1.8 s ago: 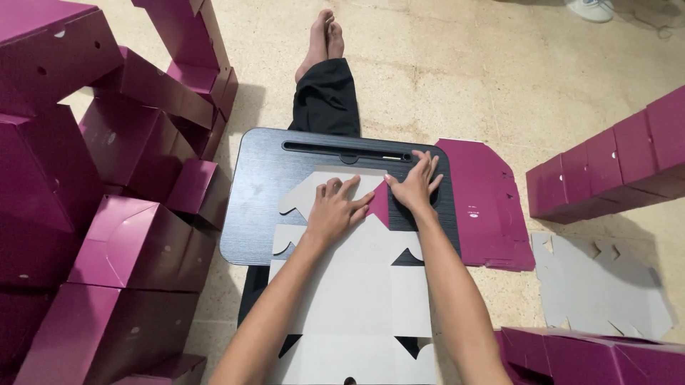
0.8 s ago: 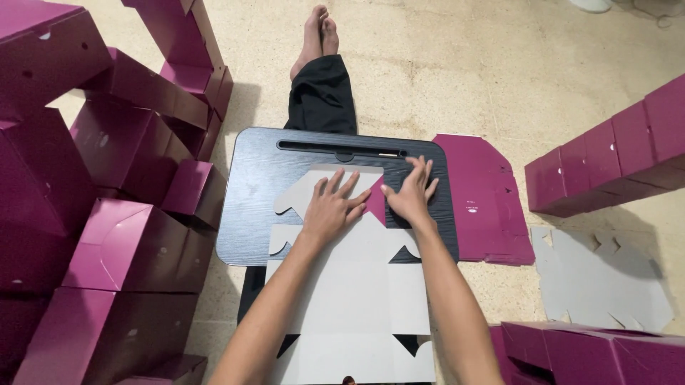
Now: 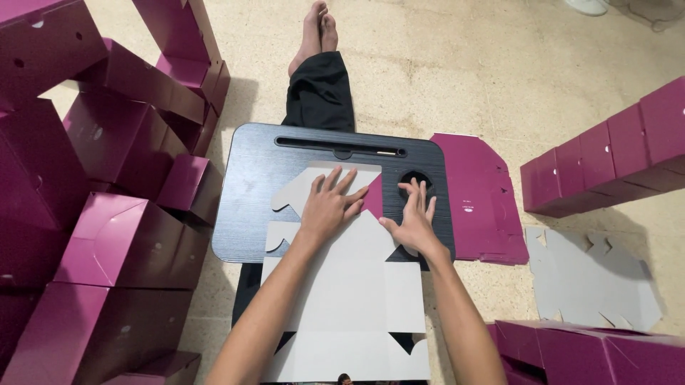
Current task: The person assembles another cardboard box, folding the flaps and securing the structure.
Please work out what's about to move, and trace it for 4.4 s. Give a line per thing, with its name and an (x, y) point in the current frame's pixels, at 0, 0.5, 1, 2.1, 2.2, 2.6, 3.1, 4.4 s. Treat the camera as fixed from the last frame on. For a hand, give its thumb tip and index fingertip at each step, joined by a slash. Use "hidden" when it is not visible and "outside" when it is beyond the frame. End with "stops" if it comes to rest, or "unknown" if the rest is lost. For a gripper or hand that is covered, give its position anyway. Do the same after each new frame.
left hand: (363, 200)/(370, 190) (365, 204)/(372, 193) (365, 203)/(372, 192) (342, 175)/(356, 174) (344, 176)/(354, 174) (279, 190)/(273, 184) (319, 193)/(330, 185) (323, 217)/(323, 178)
right hand: (379, 222)/(399, 188) (382, 194)/(408, 165) (385, 189)/(406, 157) (342, 216)/(352, 189) (339, 215)/(351, 188) (334, 211)/(346, 184) (352, 195)/(347, 182) (345, 201)/(349, 184)

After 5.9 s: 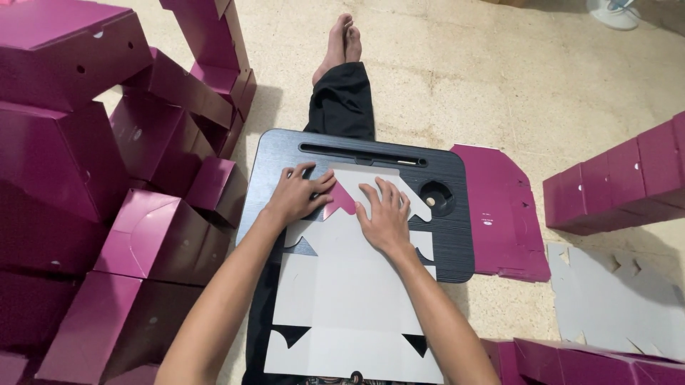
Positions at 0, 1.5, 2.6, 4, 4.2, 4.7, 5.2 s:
left hand: (334, 199)/(336, 181) (363, 239)/(372, 223) (365, 245)/(377, 232) (351, 244)/(327, 193) (352, 246)/(329, 193) (351, 247)/(328, 192) (337, 221)/(324, 194)
right hand: (358, 204)/(362, 188) (416, 224)/(400, 232) (336, 195)/(338, 150) (383, 198)/(398, 164) (358, 197)/(375, 158) (352, 195)/(369, 160) (393, 200)/(412, 174)

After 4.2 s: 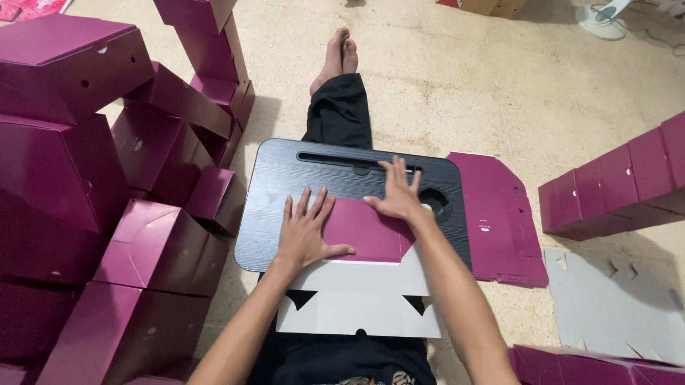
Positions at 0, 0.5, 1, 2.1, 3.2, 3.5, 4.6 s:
flat cardboard box blank, white inside and magenta outside: (361, 252) (361, 252) (362, 254) (354, 245) (356, 231) stops
left hand: (357, 249)/(334, 198) (356, 250)/(332, 197) (342, 224)/(328, 199) (333, 240)/(343, 194) (386, 243)/(391, 218) (381, 241)/(389, 214) (376, 221)/(375, 200)
right hand: (361, 202)/(377, 163) (355, 200)/(372, 166) (396, 204)/(414, 178) (375, 262)/(416, 207) (412, 227)/(429, 202) (405, 226)/(419, 196) (388, 203)/(407, 168)

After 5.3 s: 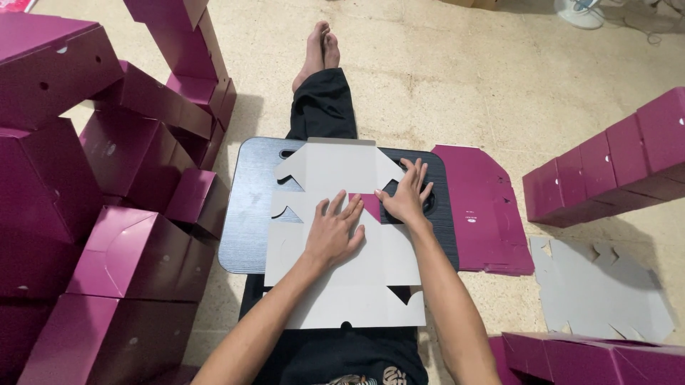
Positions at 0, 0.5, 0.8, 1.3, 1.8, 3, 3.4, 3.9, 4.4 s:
left hand: (362, 226)/(364, 202) (362, 224)/(362, 202) (362, 225)/(364, 202) (361, 223)/(363, 200) (360, 224)/(362, 201) (361, 226)/(363, 202) (357, 211)/(348, 180) (349, 206)/(352, 201) (287, 209)/(270, 196)
right hand: (377, 194)/(402, 162) (377, 223)/(399, 183) (378, 210)/(401, 172) (378, 206)/(399, 169) (379, 226)/(396, 187) (381, 224)/(404, 187) (354, 255)/(348, 246) (344, 215)/(349, 183) (333, 213)/(348, 185)

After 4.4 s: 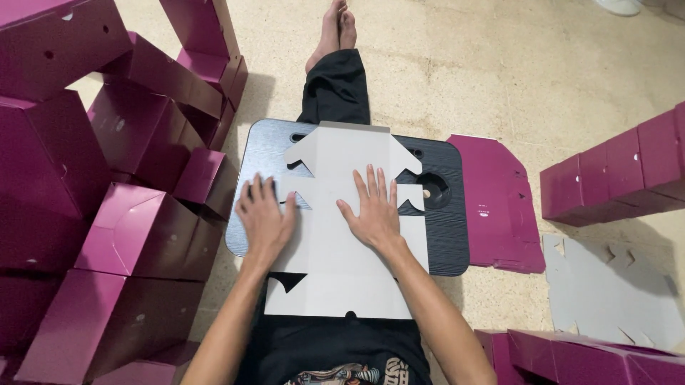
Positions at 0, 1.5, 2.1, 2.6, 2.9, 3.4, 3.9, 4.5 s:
left hand: (292, 195)/(275, 181) (316, 186)/(317, 181) (314, 206)/(318, 191) (319, 194)/(318, 187) (316, 204)/(318, 188) (319, 196)/(318, 189) (317, 199)/(319, 187) (316, 210)/(322, 186)
right hand: (339, 202)/(355, 173) (339, 203)/(344, 186) (341, 200)/(347, 187) (342, 201)/(347, 187) (342, 200)/(347, 188) (343, 200)/(347, 187) (343, 200)/(348, 187) (361, 195)/(351, 183)

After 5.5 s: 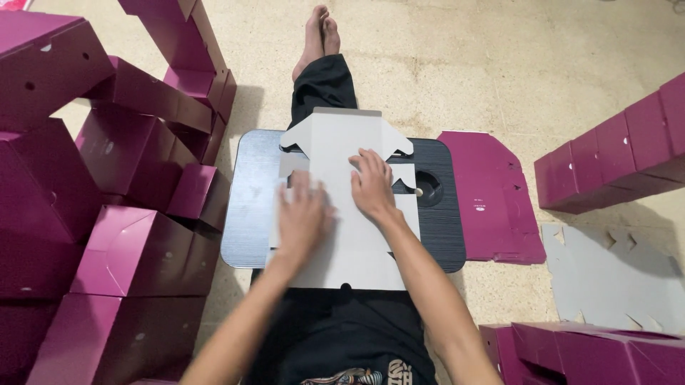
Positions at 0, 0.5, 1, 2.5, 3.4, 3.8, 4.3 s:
left hand: (332, 210)/(322, 186) (380, 250)/(379, 224) (352, 223)/(354, 192) (361, 227)/(371, 201) (364, 226)/(373, 199) (363, 224)/(367, 198) (302, 243)/(264, 217)
right hand: (354, 171)/(350, 161) (412, 224)/(417, 226) (363, 251)/(367, 227) (377, 191)/(397, 156) (379, 193)/(400, 154) (371, 241)/(389, 199) (322, 238)/(326, 215)

